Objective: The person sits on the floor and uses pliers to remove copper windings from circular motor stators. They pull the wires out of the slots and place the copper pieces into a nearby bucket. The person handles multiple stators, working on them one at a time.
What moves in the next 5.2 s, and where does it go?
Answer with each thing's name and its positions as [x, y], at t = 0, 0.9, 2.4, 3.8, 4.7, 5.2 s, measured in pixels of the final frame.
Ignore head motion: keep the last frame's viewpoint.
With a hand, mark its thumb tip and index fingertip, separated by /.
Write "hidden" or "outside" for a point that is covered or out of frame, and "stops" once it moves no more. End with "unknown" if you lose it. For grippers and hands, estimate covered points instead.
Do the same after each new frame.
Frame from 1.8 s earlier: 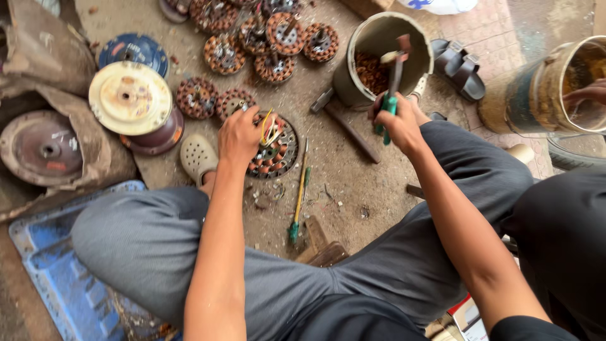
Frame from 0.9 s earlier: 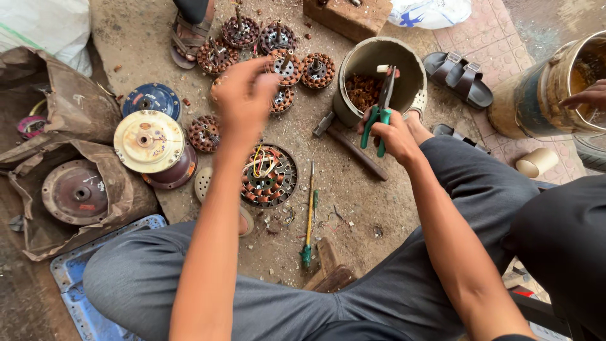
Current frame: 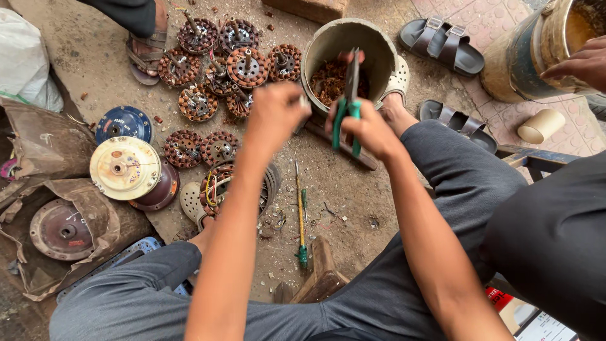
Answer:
green-handled pliers: [349, 101] [280, 171] [338, 165] [273, 187] [284, 187] [345, 102]
small copper coil piece: hidden hidden hidden hidden [263, 163] [345, 69]
left hand: [307, 106]/[304, 90] [245, 194]/[239, 194] [274, 180]/[275, 174] [221, 188]/[204, 172] [252, 195]/[241, 189] [252, 194]/[241, 194]
right hand: [342, 126]/[331, 119] [300, 186]/[288, 163] [345, 184]/[340, 168] [278, 195]/[286, 190] [275, 192]/[279, 206] [335, 118]/[336, 114]

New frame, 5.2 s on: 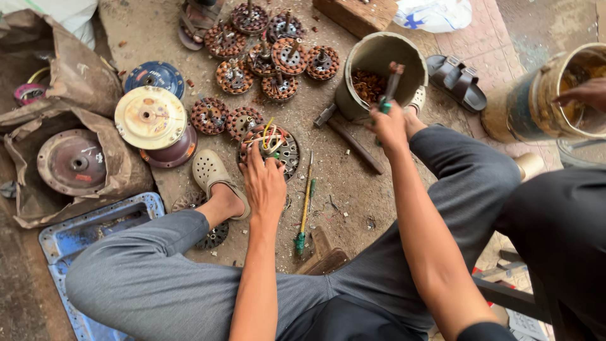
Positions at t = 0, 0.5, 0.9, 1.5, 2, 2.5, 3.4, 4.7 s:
green-handled pliers: [388, 99] [331, 149] [326, 182] [342, 184] hidden hidden [326, 199] [326, 199]
grey motor stator with yellow and white leads: [270, 151] [272, 146] [268, 149] [274, 159] [336, 204] [343, 187] [334, 170] [342, 165]
left hand: [283, 168]/[273, 165] [263, 153]/[259, 145] [274, 142]/[266, 132] [256, 149]/[260, 148] [306, 176]/[320, 183] [325, 166]/[329, 171] [330, 164]/[320, 161] [335, 168]/[320, 154]
right hand: [374, 113]/[375, 109] [329, 162]/[327, 160] [324, 195]/[327, 195] [347, 193]/[348, 197] [358, 155]/[337, 162] [361, 160]/[353, 172] [354, 152]/[351, 160] [349, 171]/[354, 167]

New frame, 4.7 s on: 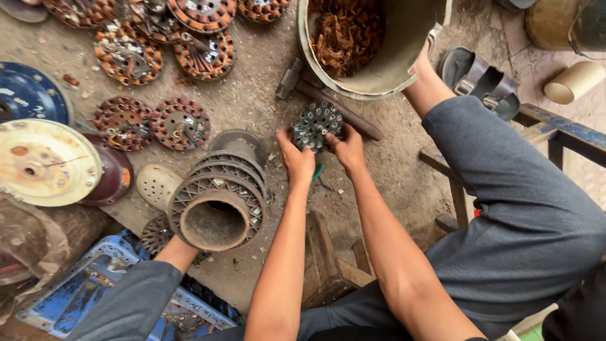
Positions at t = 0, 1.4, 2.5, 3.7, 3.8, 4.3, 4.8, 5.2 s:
grey motor stator with yellow and white leads: [317, 126] [301, 117] [294, 128] [315, 138] [318, 146] [318, 124] [314, 118] [319, 124]
handful of copper coil pieces: hidden hidden hidden [293, 211] [290, 251] [288, 257] [300, 243] [301, 243]
left hand: [307, 139]/[285, 123] [301, 135]/[272, 126] [294, 151]/[269, 145] [284, 213]/[290, 200] [274, 250]/[291, 240] [280, 256]/[289, 251] [291, 239]/[299, 234] [292, 237]/[299, 231]
right hand: [327, 135]/[334, 123] [315, 124]/[321, 112] [326, 130]/[343, 119] [319, 135]/[346, 153] [323, 142]/[350, 161] [329, 121]/[335, 129] [295, 116]/[304, 124] [322, 114]/[341, 113]

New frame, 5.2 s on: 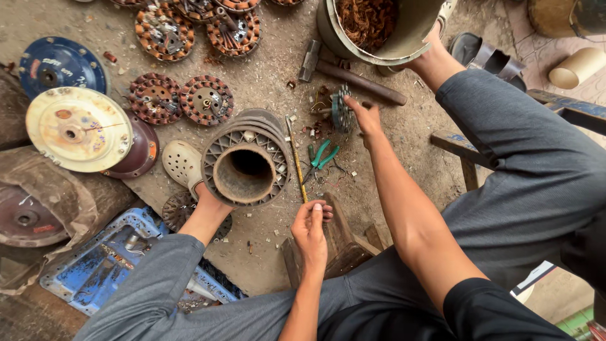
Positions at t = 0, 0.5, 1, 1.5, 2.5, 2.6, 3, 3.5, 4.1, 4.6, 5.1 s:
grey motor stator with yellow and white leads: [342, 109] [341, 106] [343, 88] [329, 113] [341, 112] [333, 118] [350, 106] [327, 103] [325, 111] [348, 118] [341, 164]
handful of copper coil pieces: [325, 213] [332, 209] [342, 208] [331, 203] [336, 202] [336, 204] [343, 210] [338, 203] [334, 199] [336, 202] hidden
left hand: [317, 206]/[323, 203] [328, 202]/[333, 200] [343, 202]/[348, 199] [333, 199]/[338, 197] [334, 196]/[338, 194] [334, 197]/[339, 195] [340, 203]/[346, 200] [334, 198]/[340, 194] [332, 191]/[337, 188] [333, 193]/[338, 190] [332, 234]/[338, 227]
right hand: [347, 97]/[362, 101] [325, 95]/[350, 95] [316, 122]/[352, 48] [301, 131]/[342, 84] [346, 106]/[349, 122] [335, 112]/[345, 126] [349, 101]/[376, 116] [329, 116]/[347, 111] [318, 124]/[339, 92] [358, 122]/[357, 118] [364, 176]/[359, 161]

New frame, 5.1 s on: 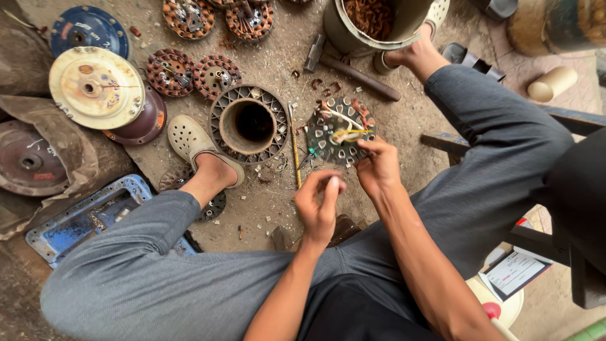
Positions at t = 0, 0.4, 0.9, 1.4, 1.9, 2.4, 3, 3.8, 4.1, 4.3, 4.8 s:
grey motor stator with yellow and white leads: [341, 131] [307, 139] [252, 130] [243, 136] [250, 132] [247, 129] [260, 127] [266, 124] stops
handful of copper coil pieces: hidden hidden hidden hidden hidden [226, 130] [241, 116] [244, 108] [241, 107] stops
left hand: [333, 179]/[339, 174] [241, 150]/[236, 137] [236, 133]/[242, 132] [220, 131]/[205, 102] [237, 132]/[232, 116] [236, 131]/[225, 123] [243, 111]/[238, 108] [250, 92]/[240, 102] stops
right hand: [361, 141]/[358, 129] [333, 138]/[324, 125] [274, 125]/[281, 121] [278, 122]/[259, 93] [294, 121]/[286, 112] [298, 122]/[307, 123] [289, 156]/[277, 160] [283, 170]/[294, 175] [297, 214]/[292, 220] [328, 191]/[312, 166] [291, 142]/[289, 127]

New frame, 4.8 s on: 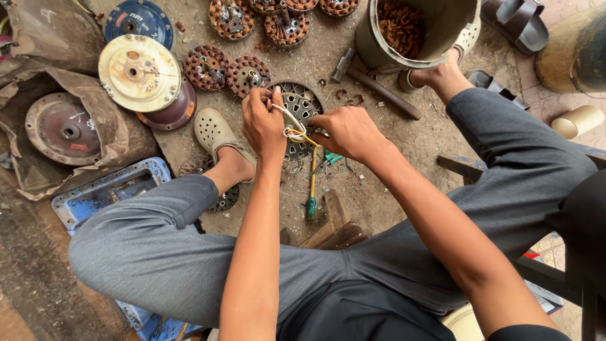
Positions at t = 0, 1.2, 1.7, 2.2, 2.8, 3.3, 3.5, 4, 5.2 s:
grey motor stator with yellow and white leads: [294, 118] [293, 120] [283, 125] [283, 127] [296, 107] stops
handful of copper coil pieces: [269, 102] [266, 109] [252, 157] [236, 209] [366, 157] hidden hidden hidden hidden
left hand: [279, 90]/[269, 97] [272, 102]/[259, 108] [269, 142]/[268, 148] [228, 195]/[240, 198] [343, 182]/[338, 167] [341, 174]/[340, 170] [341, 155]/[339, 151] [321, 152]/[319, 137] [345, 124]/[343, 122]
right hand: [313, 141]/[313, 126] [339, 150]/[335, 149] [285, 132]/[287, 120] [300, 132]/[308, 110] [369, 136]/[360, 145] [459, 38]/[436, 42] [402, 89]/[395, 91] [334, 142]/[345, 127] [352, 116]/[352, 111]

